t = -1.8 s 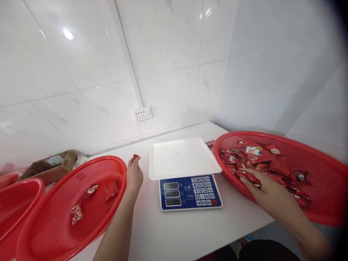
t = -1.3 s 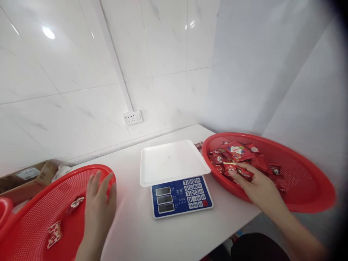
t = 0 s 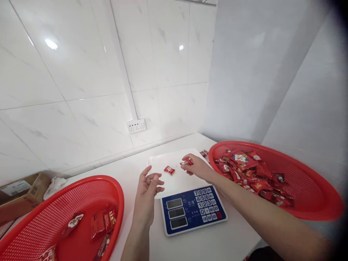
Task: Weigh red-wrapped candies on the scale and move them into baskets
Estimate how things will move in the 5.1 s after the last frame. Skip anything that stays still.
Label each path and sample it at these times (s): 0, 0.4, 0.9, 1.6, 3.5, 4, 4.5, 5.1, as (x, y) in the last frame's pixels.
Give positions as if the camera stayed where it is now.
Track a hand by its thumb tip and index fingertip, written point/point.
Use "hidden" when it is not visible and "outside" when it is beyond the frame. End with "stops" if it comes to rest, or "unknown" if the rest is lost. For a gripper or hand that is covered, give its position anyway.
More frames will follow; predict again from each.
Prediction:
small red candy with dark label: (185, 163) (184, 181) stops
red candy with yellow logo: hidden hidden hidden hidden hidden hidden (247, 164) (192, 194)
left hand: (156, 174)/(152, 167) (151, 174)/(147, 167) (163, 176)/(159, 168) (171, 180)/(166, 172) (163, 179)/(163, 175) (165, 179)/(164, 175) (170, 180)/(167, 176) (186, 190)/(185, 182)
right hand: (181, 165)/(181, 162) (199, 160)/(195, 155) unknown

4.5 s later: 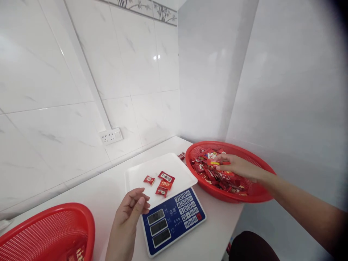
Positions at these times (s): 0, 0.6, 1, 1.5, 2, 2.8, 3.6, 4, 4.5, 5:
red candy with yellow logo: (214, 163) (168, 206) (167, 204) (163, 200) (164, 201) (159, 198) (138, 201) stops
orange-red candy with pale lettering: hidden (184, 202) (187, 198) (187, 200) (184, 211) (180, 209) (176, 205) (166, 205) (168, 205) (170, 202)
left hand: (144, 195)/(143, 190) (162, 203)/(162, 193) (161, 201)/(160, 193) (160, 200)/(158, 193) (161, 201)/(161, 194) (153, 198)/(151, 191) (178, 211)/(178, 196) (160, 197)/(164, 209) (163, 197)/(163, 206) (143, 193)/(145, 202)
right hand: (213, 168)/(210, 162) (172, 212)/(166, 200) (174, 199)/(173, 201) (176, 198)/(168, 196) (170, 198)/(170, 202) (168, 194)/(169, 200) (172, 184)/(166, 185) (167, 200)/(172, 211) (169, 199)/(179, 209) (174, 197)/(182, 207)

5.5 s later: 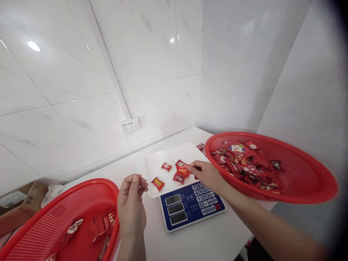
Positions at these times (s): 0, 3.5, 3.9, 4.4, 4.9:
orange-red candy with pale lettering: (183, 171) (170, 171) stops
red candy with black and white lettering: hidden (219, 189) (210, 234) (216, 255) (217, 253)
orange-red candy with pale lettering: hidden (226, 211) outside hidden hidden
left hand: (137, 176)/(139, 178) (211, 244)/(202, 220) (211, 247)/(210, 248) (213, 242)/(211, 259) (210, 238)/(210, 258)
right hand: (186, 165)/(188, 172) (221, 192)/(213, 185) (217, 244)/(211, 229) outside/(209, 250) (219, 253)/outside

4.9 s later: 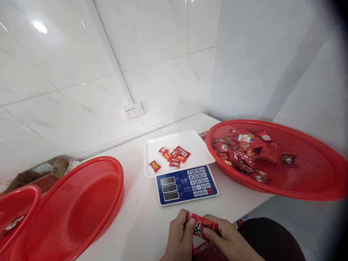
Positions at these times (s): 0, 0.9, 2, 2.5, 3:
red candy with black and white lettering: (198, 225) (158, 158) stops
orange-red candy with pale lettering: hidden hidden (192, 216) (197, 218) (201, 217)
left hand: (193, 214)/(192, 228) (155, 159)/(150, 153) (198, 223)/(193, 195) (201, 224)/(195, 198) (200, 224)/(199, 200)
right hand: (198, 226)/(204, 238) (198, 210)/(192, 205) (199, 223)/(190, 214) (199, 212)/(205, 220) (201, 215)/(207, 228)

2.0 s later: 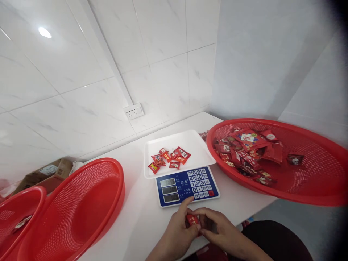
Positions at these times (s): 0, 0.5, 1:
orange-red candy with pale lettering: (192, 219) (197, 221) (202, 221)
left hand: (198, 227)/(193, 198) (202, 228)/(195, 200) (200, 227)/(199, 202)
right hand: (199, 227)/(190, 218) (199, 216)/(205, 223) (200, 218)/(207, 232)

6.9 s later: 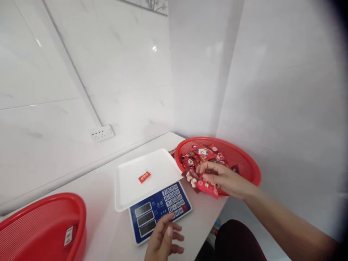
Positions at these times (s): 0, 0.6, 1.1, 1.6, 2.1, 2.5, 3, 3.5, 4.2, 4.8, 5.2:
maroon candy packet with white print: (191, 178) (167, 225) (156, 205) (133, 188) stops
large pink-red snack packet: (207, 188) (188, 240) (191, 233) (176, 224) (177, 234) (172, 235) (165, 230) (163, 223) (160, 222) (161, 222) (164, 221)
left hand: (169, 224)/(172, 213) (163, 219)/(163, 209) (151, 208)/(149, 203) (172, 224)/(168, 211) (176, 238)/(172, 230) (166, 232)/(167, 245) (154, 227)/(160, 240) (149, 223)/(155, 238) (149, 224)/(153, 240) (150, 224)/(154, 241) (150, 221)/(154, 236)
right hand: (201, 176)/(200, 175) (172, 215)/(167, 214) (176, 207)/(174, 211) (179, 218)/(174, 203) (178, 226)/(180, 236) (176, 220)/(186, 238) (171, 216)/(180, 235) (169, 212)/(175, 224) stops

